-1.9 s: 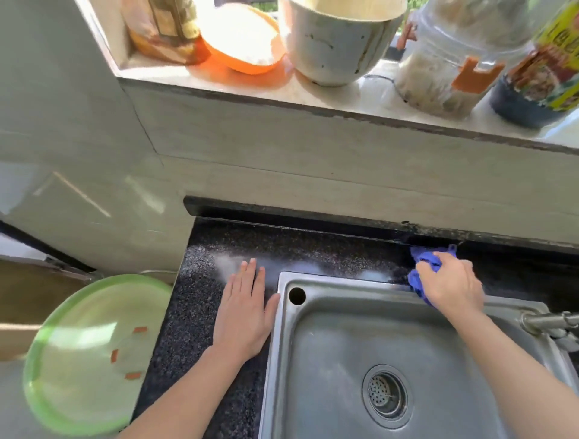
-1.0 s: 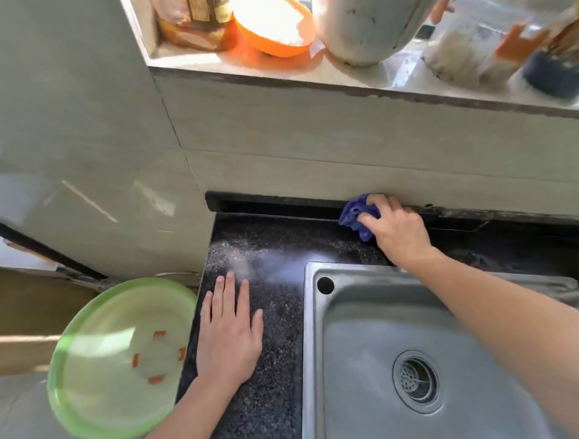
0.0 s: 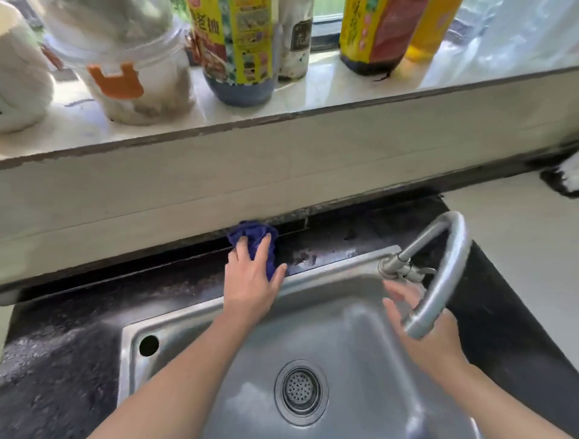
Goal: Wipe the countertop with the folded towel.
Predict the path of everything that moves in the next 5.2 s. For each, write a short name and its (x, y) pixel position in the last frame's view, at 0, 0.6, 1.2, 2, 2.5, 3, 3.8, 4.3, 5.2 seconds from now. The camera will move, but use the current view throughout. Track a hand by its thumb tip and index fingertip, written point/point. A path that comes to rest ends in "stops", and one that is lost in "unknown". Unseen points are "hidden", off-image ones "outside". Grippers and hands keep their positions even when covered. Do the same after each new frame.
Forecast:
blue towel: (253, 243) (402, 224) (399, 195) (318, 225) (313, 236) (262, 256) (194, 303) (270, 265) (104, 363)
left hand: (282, 272)/(266, 248) (400, 244)/(408, 231) (389, 217)/(392, 210) (305, 241)/(305, 234) (302, 254)/(307, 240) (265, 271)/(247, 271) (230, 297)/(222, 287) (284, 283)/(277, 270) (130, 377)/(101, 374)
right hand: (385, 300)/(381, 285) (457, 285)/(460, 275) (455, 286)/(460, 277) (453, 284)/(460, 272) (455, 286)/(462, 274) (451, 280)/(458, 270) (419, 297)/(429, 285) (419, 302)/(429, 284) outside

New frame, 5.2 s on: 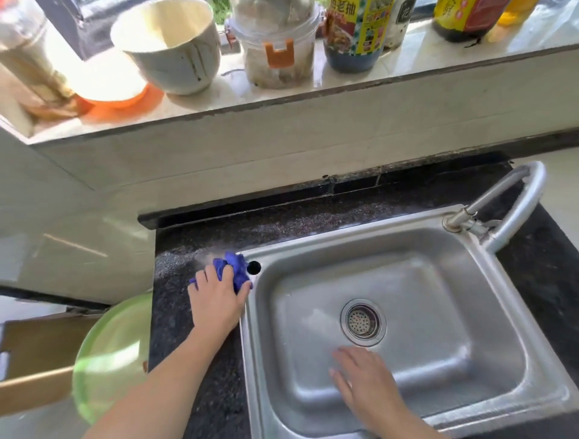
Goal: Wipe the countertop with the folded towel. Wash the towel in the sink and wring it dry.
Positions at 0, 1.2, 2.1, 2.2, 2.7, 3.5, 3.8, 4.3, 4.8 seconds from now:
blue towel: (226, 272) (356, 414) (429, 284) (432, 283) (448, 287) (459, 292) (463, 284) (455, 278) (454, 294)
metal faucet handle: (485, 227) (485, 227) (475, 227) (471, 227) (481, 228) stops
left hand: (245, 284)/(224, 280) (371, 423)/(353, 418) (424, 246)/(426, 267) (426, 244)/(428, 266) (433, 250)/(452, 255) (413, 250)/(424, 260) (435, 262)/(445, 284) (440, 274)/(454, 282) (438, 255)/(450, 261)
right hand: (332, 373)/(331, 361) (459, 423)/(444, 408) (486, 235)/(479, 225) (485, 243)/(477, 224) (491, 250)/(481, 234) (462, 267)/(455, 281) (465, 237)/(458, 246) (469, 251)/(464, 255) (484, 258)/(483, 227)

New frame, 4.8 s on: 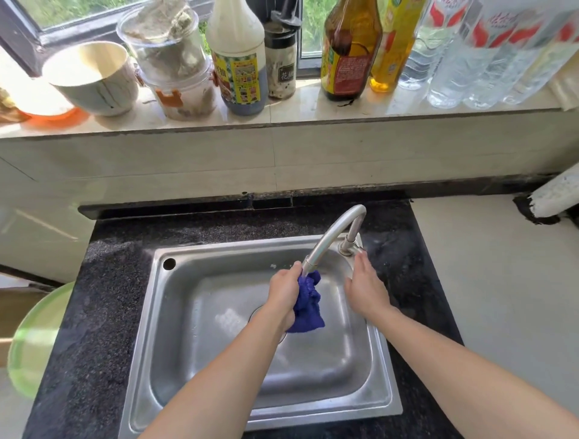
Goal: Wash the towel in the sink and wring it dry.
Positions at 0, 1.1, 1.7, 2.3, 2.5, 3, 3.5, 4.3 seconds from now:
blue towel: (307, 303) (306, 292) (294, 297) (314, 307) (296, 308) (304, 304) (294, 298) (307, 295)
left hand: (301, 270)/(311, 276) (286, 280)/(277, 283) (280, 269)/(279, 263) (288, 275)/(292, 292) (281, 274)/(293, 286) (294, 286)/(304, 284) (274, 275)/(283, 283) (293, 282)/(304, 290)
right hand: (350, 278)/(358, 253) (312, 274)/(308, 277) (296, 301)/(307, 309) (323, 250)/(314, 258) (289, 282)/(288, 300) (298, 270)/(295, 282) (288, 284)/(297, 287) (307, 268)/(308, 280)

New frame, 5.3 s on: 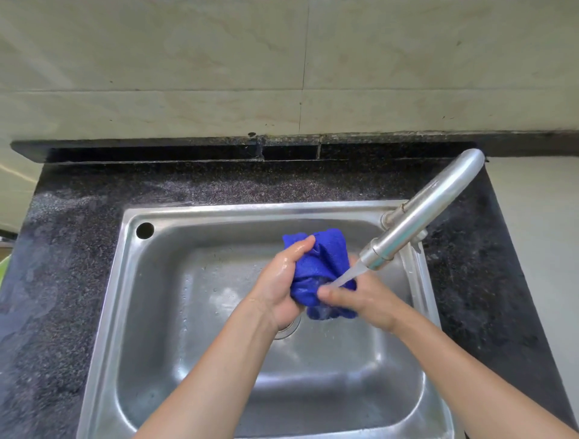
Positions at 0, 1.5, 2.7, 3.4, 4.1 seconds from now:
blue towel: (320, 273) (312, 291) (301, 283) (305, 290) (327, 298)
left hand: (320, 244)/(334, 255) (309, 261)/(326, 272) (284, 254)/(307, 263) (310, 260)/(316, 269) (324, 266)/(329, 275)
right hand: (314, 287)/(313, 272) (313, 239)/(325, 266) (293, 264)/(302, 280) (314, 269)/(309, 291) (323, 267)/(332, 284)

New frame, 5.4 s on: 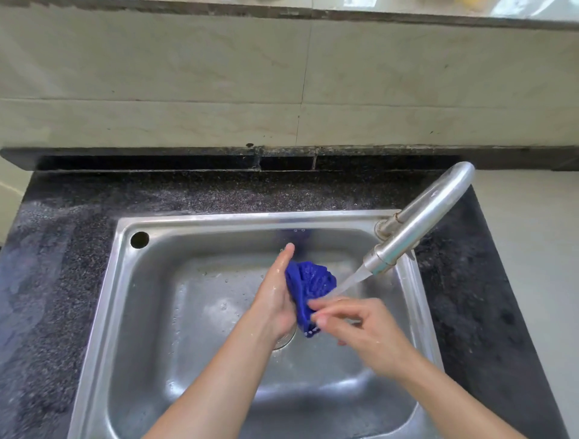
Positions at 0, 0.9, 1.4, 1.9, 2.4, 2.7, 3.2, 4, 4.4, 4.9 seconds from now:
blue towel: (309, 291) (347, 293) (333, 291) (321, 299) (316, 289) (331, 277) (327, 286) (312, 286) (309, 289) (302, 280)
left hand: (301, 248)/(324, 274) (313, 271)/(336, 290) (313, 261)/(334, 273) (311, 264)/(330, 281) (307, 256)/(292, 243) (312, 307)/(305, 304) (319, 266)/(332, 275) (306, 267)/(295, 288) (318, 249)/(314, 250) (267, 275)/(267, 260)
right hand: (316, 321)/(308, 319) (350, 250)/(341, 255) (323, 251)/(325, 266) (317, 250)/(317, 278) (332, 309)/(341, 302) (343, 252)/(342, 256) (333, 245)/(338, 262) (301, 236)/(327, 272) (341, 233)/(331, 242) (338, 260)/(340, 258)

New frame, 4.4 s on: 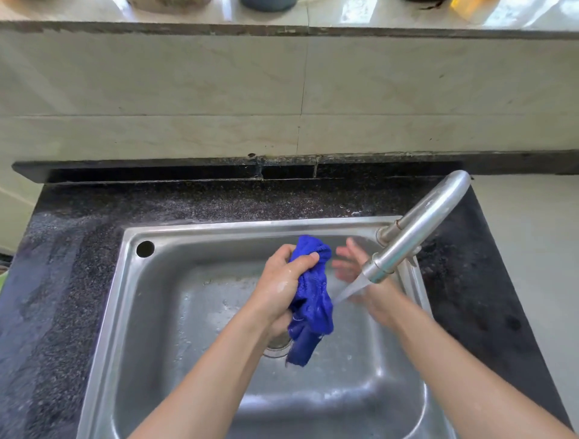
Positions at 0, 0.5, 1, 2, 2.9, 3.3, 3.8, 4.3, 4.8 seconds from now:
blue towel: (311, 297) (304, 287) (322, 298) (327, 305) (312, 309) (300, 307) (325, 321) (320, 304) (308, 296)
left hand: (319, 257)/(316, 257) (270, 283)/(270, 268) (296, 259)/(313, 272) (320, 267)/(328, 287) (294, 275)/(318, 292) (286, 263)/(307, 283) (314, 283)/(328, 298) (323, 269)/(321, 299) (267, 254)/(265, 266)
right hand: (343, 240)/(333, 249) (340, 267)/(342, 265) (318, 264)/(324, 266) (315, 246)/(325, 268) (316, 317)/(306, 305) (306, 289)/(304, 308) (321, 252)/(324, 285) (324, 244)/(325, 266) (339, 333)/(345, 324)

